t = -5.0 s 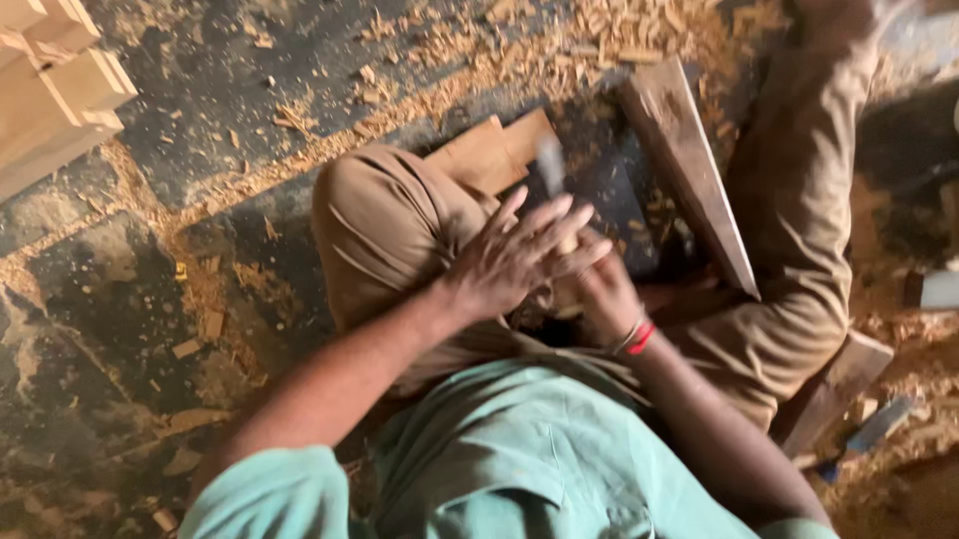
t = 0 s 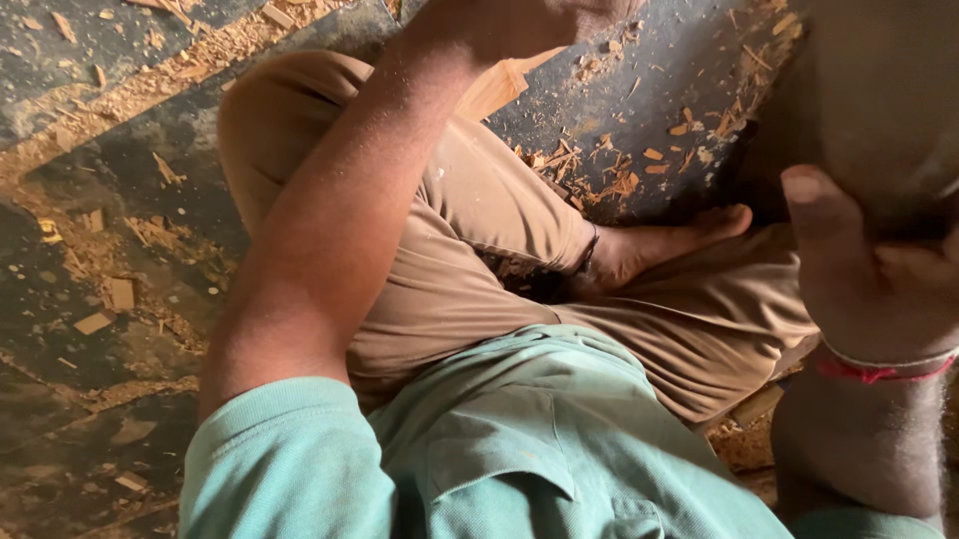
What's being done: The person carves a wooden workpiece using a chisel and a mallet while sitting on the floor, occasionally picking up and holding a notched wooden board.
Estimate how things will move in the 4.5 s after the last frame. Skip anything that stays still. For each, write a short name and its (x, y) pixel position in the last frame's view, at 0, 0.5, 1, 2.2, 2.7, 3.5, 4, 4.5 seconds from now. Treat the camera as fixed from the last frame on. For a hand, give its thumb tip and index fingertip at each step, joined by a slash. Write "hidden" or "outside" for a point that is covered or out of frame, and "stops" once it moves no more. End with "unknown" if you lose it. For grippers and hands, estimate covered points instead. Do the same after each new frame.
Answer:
tapered wooden mallet: (884, 90) (944, 84) outside (836, 15) (874, 43) outside (868, 65) outside
right hand: (800, 200)/(868, 157) (787, 205)/outside (776, 180)/outside (753, 190)/(914, 79) (762, 189)/(906, 104) (812, 254)/outside (791, 225)/outside (855, 286)/(914, 243)

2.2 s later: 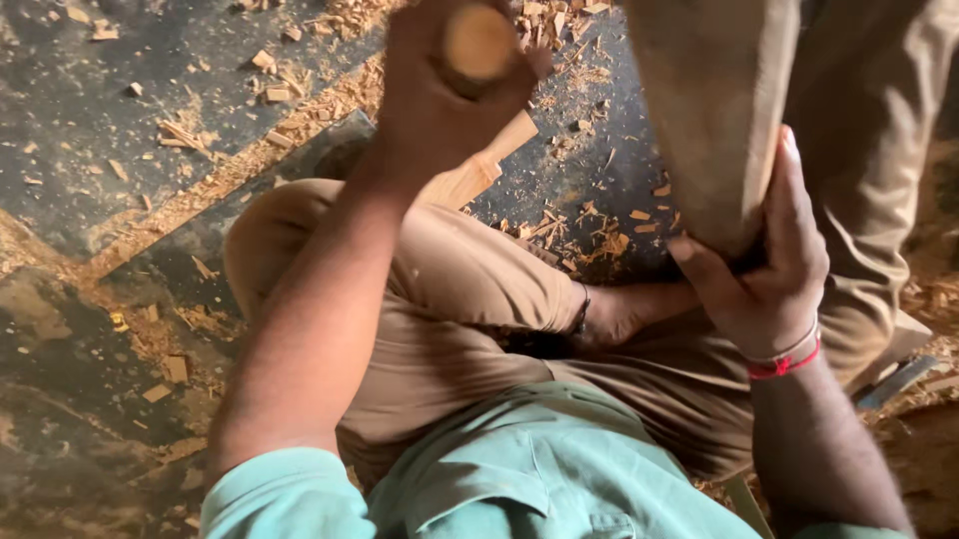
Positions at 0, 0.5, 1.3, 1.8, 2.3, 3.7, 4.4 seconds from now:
wide chisel with wooden handle: (477, 45) (511, 70) (543, 74) (520, 77) (547, 88) hidden (525, 70)
tapered wooden mallet: (712, 90) (772, 99) (847, 145) (713, 145) (878, 278) (889, 282) (745, 171)
left hand: (550, 67)/(511, 58) (571, 91)/(534, 77) (569, 102)/(548, 75) (561, 92)/(539, 55) (586, 93)/(546, 109) unknown
right hand: (682, 242)/(791, 138) (700, 237)/(814, 149) (721, 304)/(823, 217) (696, 280)/(813, 176) (779, 329)/(828, 284) (814, 348)/(808, 354) (663, 284)/(752, 182)

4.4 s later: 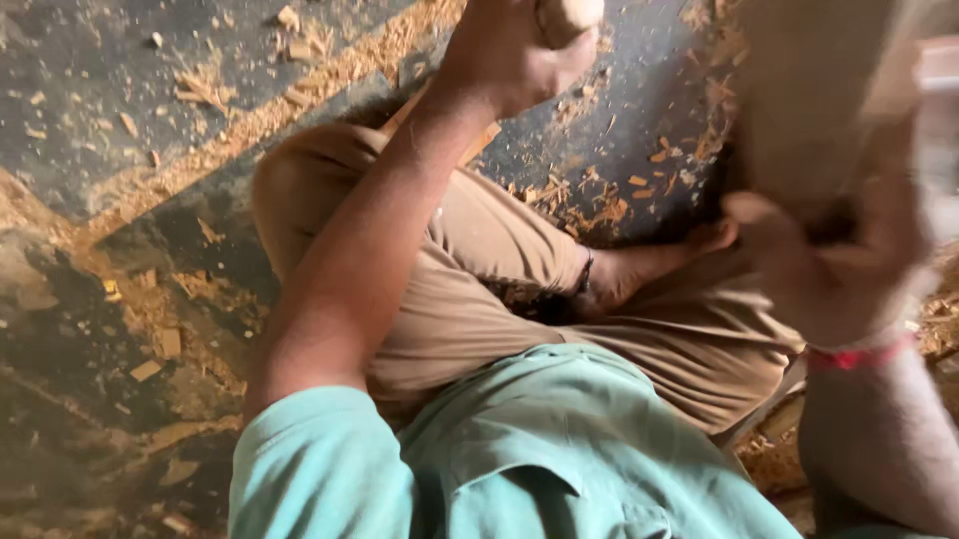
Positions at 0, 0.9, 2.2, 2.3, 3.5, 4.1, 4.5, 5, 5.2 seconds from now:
wide chisel with wooden handle: (566, 18) outside (530, 113) (527, 108) outside (666, 159) (573, 173) (565, 173) (563, 172)
tapered wooden mallet: (821, 82) (707, 80) (619, 106) (619, 108) (717, 92) (688, 82) stops
notched wooden board: (477, 142) (477, 142) (477, 142) (477, 142) hidden (473, 97) (452, 122) stops
left hand: (595, 38)/(591, 13) (557, 6)/(536, 15) (567, 123)/(567, 102) (568, 115)/(564, 96) outside/(633, 48) (476, 131)/(482, 76) (449, 123)/(407, 71) stops
right hand: (726, 209)/(827, 94) (690, 213)/(804, 98) (682, 260)/(738, 161) (683, 260)/(745, 168) (711, 181)/(794, 104) (646, 185)/(632, 149) (591, 215)/(588, 182) (580, 217)/(572, 171) (578, 216)/(569, 171)

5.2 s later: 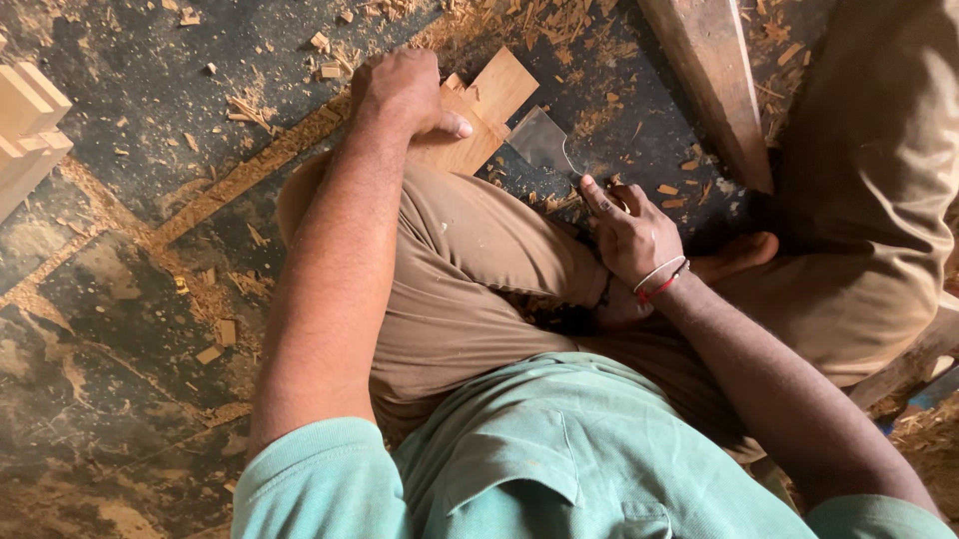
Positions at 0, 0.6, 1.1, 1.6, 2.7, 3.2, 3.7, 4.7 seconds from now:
wide chisel with wooden handle: (578, 178) (558, 154) (578, 178) (567, 169) (562, 143) (576, 160) (525, 117) (677, 175)
notched wooden board: (472, 127) (471, 129) (476, 126) (475, 130) (475, 114) (477, 122) (472, 122) (487, 105)
left hand: (468, 135)/(422, 85) (470, 137)/(418, 85) (471, 137)/(416, 91) (469, 137)/(413, 87) (462, 119)/(418, 74) (458, 109)/(417, 78) (472, 129)/(422, 81) (486, 168)/(438, 82)
right hand: (597, 222)/(583, 178) (590, 207)/(568, 163) (599, 217)/(583, 178) (591, 213)/(571, 170) (586, 204)/(569, 152) (589, 198)/(565, 143) (571, 187)/(546, 130) (658, 227)/(695, 175)

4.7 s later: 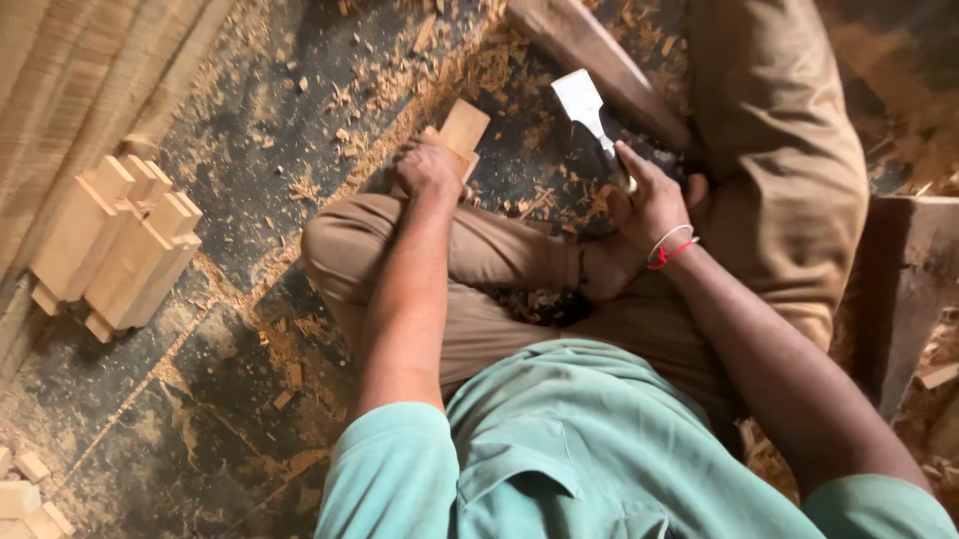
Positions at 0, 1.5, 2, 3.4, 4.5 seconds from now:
wide chisel with wooden handle: (607, 147) (541, 172) (537, 181) (523, 182) (523, 185)
notched wooden board: (454, 150) (450, 182) (451, 186) (442, 185) (457, 191)
left hand: (469, 198)/(413, 146) (450, 169)/(422, 163) (453, 174)/(416, 167) (445, 174)/(403, 163) (453, 173)/(426, 172)
right hand: (611, 193)/(620, 141) (573, 197)/(541, 170) (574, 209)/(539, 177) (560, 213)/(525, 180) (554, 217)/(526, 183)

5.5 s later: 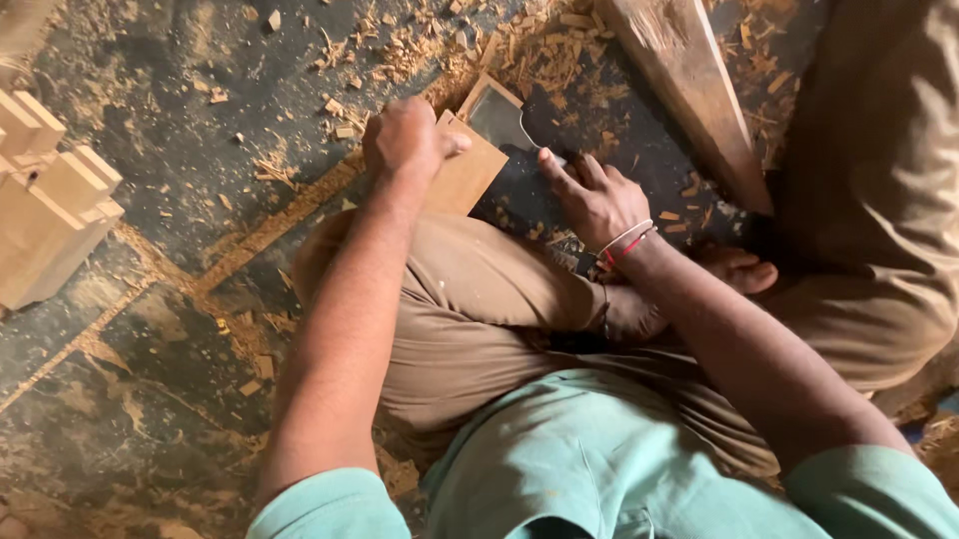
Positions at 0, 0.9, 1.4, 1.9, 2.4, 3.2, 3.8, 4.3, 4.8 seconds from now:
wide chisel with wooden handle: (541, 151) (552, 162) (537, 151) (547, 151) (564, 169) (508, 111) (600, 126) (757, 171) (736, 175)
notched wooden board: (465, 165) (470, 168) (468, 171) (461, 167) (465, 172) (454, 151) (458, 146) (494, 189) (487, 193)
left hand: (470, 151)/(432, 138) (473, 147)/(433, 133) (475, 148)/(436, 137) (466, 148)/(427, 133) (467, 148)/(428, 136) (461, 135)/(426, 128) (466, 133)/(453, 84) (512, 149)/(509, 146) (508, 140)/(500, 143)
right hand: (575, 202)/(545, 159) (572, 205)/(551, 157) (575, 201)/(546, 150) (579, 206)/(554, 159) (579, 205)/(551, 156) (559, 170)/(520, 117) (617, 192)/(606, 132) (746, 212)/(772, 160) (731, 221)/(752, 163)

